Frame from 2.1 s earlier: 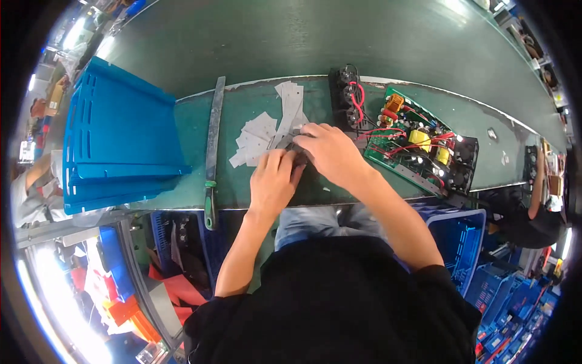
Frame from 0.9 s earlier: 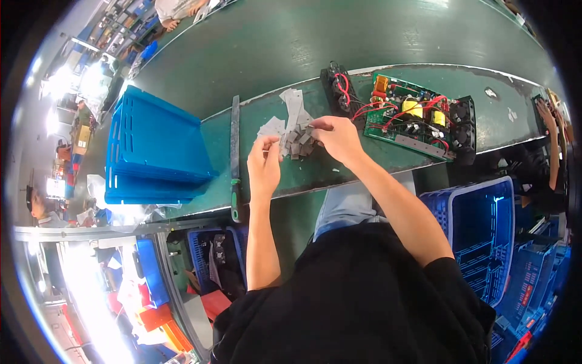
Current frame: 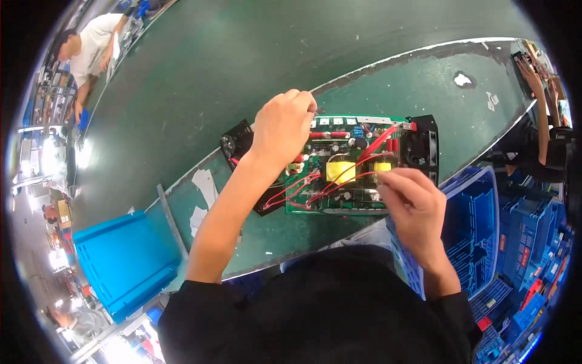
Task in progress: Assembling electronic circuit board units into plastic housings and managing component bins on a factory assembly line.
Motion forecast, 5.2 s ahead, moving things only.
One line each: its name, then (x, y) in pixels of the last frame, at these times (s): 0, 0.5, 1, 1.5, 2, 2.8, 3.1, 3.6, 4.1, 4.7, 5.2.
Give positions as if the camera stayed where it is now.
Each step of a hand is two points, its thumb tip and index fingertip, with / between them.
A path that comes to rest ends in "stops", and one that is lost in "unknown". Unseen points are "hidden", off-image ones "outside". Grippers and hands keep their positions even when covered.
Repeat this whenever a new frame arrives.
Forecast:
small gray square pad: (378, 177) (344, 124) (324, 120) hidden hidden hidden hidden hidden hidden hidden hidden
small gray square pad: hidden hidden hidden hidden hidden hidden hidden (235, 217) (266, 244) (371, 197) (383, 197)
left hand: (311, 113)/(309, 109) (308, 125)/(310, 123) (312, 131)/(314, 124) (308, 125)/(310, 124) (306, 129)/(308, 129) (230, 233)/(220, 230) (239, 233)/(231, 229) (235, 236)/(231, 233) (215, 231)/(214, 224) (342, 106)/(340, 103) (334, 101)/(338, 99)
right hand: (385, 187)/(384, 175) (354, 132)/(350, 124) (338, 127)/(338, 124) (340, 124)/(337, 120) (340, 122)/(337, 122) (254, 230)/(245, 215) (250, 219)/(246, 213) (244, 217)/(243, 214) (270, 252)/(267, 242) (380, 204)/(380, 195) (390, 205)/(391, 194)

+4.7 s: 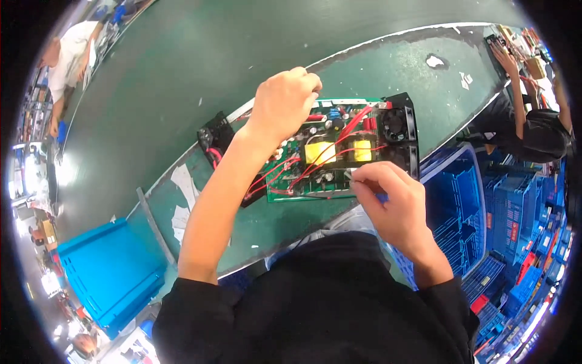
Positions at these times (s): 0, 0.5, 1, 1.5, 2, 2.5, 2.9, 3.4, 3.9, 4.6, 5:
small gray square pad: (352, 177) (364, 177) (327, 94) (323, 103) hidden hidden hidden hidden hidden hidden hidden
left hand: (315, 91)/(313, 88) (307, 86)/(311, 85) (304, 87)/(307, 78) (300, 92)/(298, 90) (309, 100)/(313, 100) (308, 112)/(313, 109) (315, 109)/(318, 105) (229, 211)/(227, 231) (156, 327)/(157, 328) (173, 295)/(152, 304) (193, 306)/(182, 301)
right hand: (361, 184)/(361, 174) (372, 185)/(372, 172) (335, 91)/(334, 91) (344, 113)/(328, 105) (358, 104)/(343, 88) (417, 174)/(410, 152) (423, 190)/(419, 172) (434, 152)/(431, 139) (443, 130)/(446, 111) (137, 338)/(102, 299) (95, 285)/(96, 275)

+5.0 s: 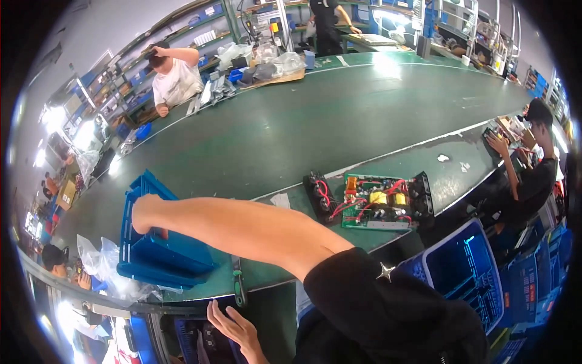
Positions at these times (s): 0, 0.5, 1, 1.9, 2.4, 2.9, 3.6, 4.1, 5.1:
green circuit board with fans and wired socket panel: (382, 202) (382, 202) (382, 202) (395, 214) (401, 216) (477, 216) (485, 209) (465, 218) (431, 254)
blue slotted housing shell: (168, 238) (193, 176) (323, 198) (299, 208) (334, 140) (359, 163) (431, 196) stops
left hand: (228, 309)/(217, 302) (149, 252)/(139, 234) (253, 196)/(249, 181) (226, 230)/(230, 223) (237, 145)/(244, 145) (318, 172)/(319, 171) (356, 186)/(326, 184) (377, 159)/(397, 163) (377, 170)/(376, 174)
right hand: (147, 225)/(150, 223) (197, 133)/(202, 141) (365, 171)/(349, 156) (431, 218)/(429, 224) (442, 227)/(430, 227) (507, 254)/(499, 243) (514, 255)/(504, 246) (504, 262)/(492, 247) (459, 289)/(453, 276)

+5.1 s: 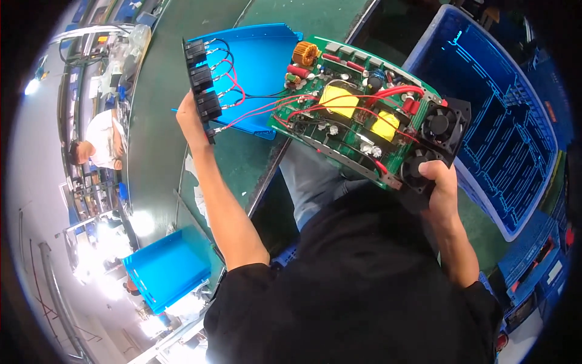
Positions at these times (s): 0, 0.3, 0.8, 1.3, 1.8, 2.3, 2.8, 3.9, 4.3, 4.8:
green circuit board with fans and wired socket panel: (356, 114) (353, 117) (349, 115) (347, 115) (330, 106) (337, 101) (341, 99) (320, 96) (305, 106) (312, 97)
blue slotted housing shell: (250, 77) (250, 77) (250, 77) (250, 77) (250, 77) (237, 88) (229, 96) (305, 118) (305, 118) (303, 108)
left hand: (195, 92)/(204, 89) (193, 93)/(204, 87) (186, 115)/(197, 103) (183, 123)/(194, 106) (192, 114)/(199, 104) (185, 105)/(185, 115) (182, 109)/(185, 118) (184, 107)/(230, 102) (176, 145)/(199, 144) (283, 276)/(280, 274)
right hand: (428, 166)/(416, 134) (422, 168)/(411, 139) (416, 167)/(405, 138) (415, 173)/(404, 127) (397, 149)/(389, 126) (413, 138)/(403, 112) (420, 129)/(406, 104) (378, 83)/(405, 101) (327, 147)/(317, 168) (330, 112)/(325, 113)

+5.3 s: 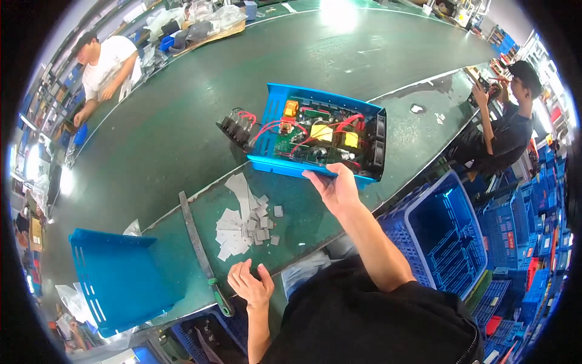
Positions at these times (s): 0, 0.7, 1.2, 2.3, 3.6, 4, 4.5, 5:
green circuit board with fans and wired socket panel: (326, 136) (205, 90) (155, 82) (241, 93) (241, 93) (241, 93) hidden hidden
blue slotted housing shell: (314, 141) (205, 103) (154, 91) (128, 97) stops
blue slotted housing shell: hidden hidden hidden (446, 247) (372, 180) (356, 177) (365, 179) (365, 179)
metal file with green handle: (200, 255) (200, 255) (200, 255) (200, 255) (200, 255) (200, 255) (212, 254) (205, 234)
left hand: (260, 264)/(250, 260) (276, 274)/(259, 271) (276, 273)/(259, 272) (241, 258)/(220, 258) (351, 182)/(342, 185) (332, 202)/(320, 205) (332, 203)/(323, 199) (334, 209)/(333, 206)
right hand: (331, 164)/(325, 164) (217, 100)/(219, 110) (165, 91)/(172, 87) (444, 239)/(445, 240) (393, 216)/(390, 203) (385, 220)/(377, 205) (223, 311)/(230, 284) (229, 260)/(238, 272)

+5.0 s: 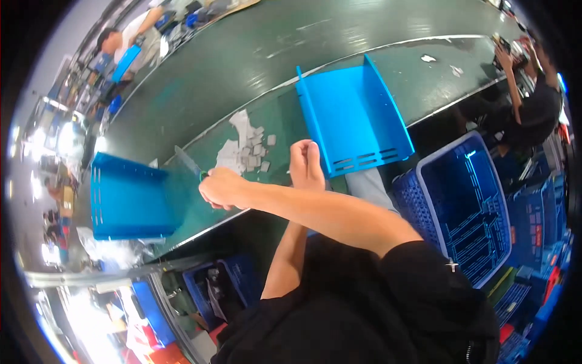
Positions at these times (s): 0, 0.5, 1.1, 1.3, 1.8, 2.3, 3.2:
blue slotted housing shell: (353, 118) (349, 116) (337, 120) (336, 121) (337, 122) stops
metal file with green handle: (193, 167) (405, 143) (352, 165) (336, 137) (337, 137) (354, 150) (347, 143)
left hand: (313, 143)/(316, 143) (306, 90)/(298, 98) (280, 48)/(293, 56) (278, 48)/(292, 56) (272, 51)/(283, 62) (274, 49)/(278, 62) (283, 57)/(291, 67)
right hand: (207, 187)/(213, 199) (419, 193)/(412, 172) (381, 213)/(370, 191) (362, 173)/(352, 152) (365, 177)/(356, 154) (387, 197)/(375, 169) (377, 194)/(367, 163)

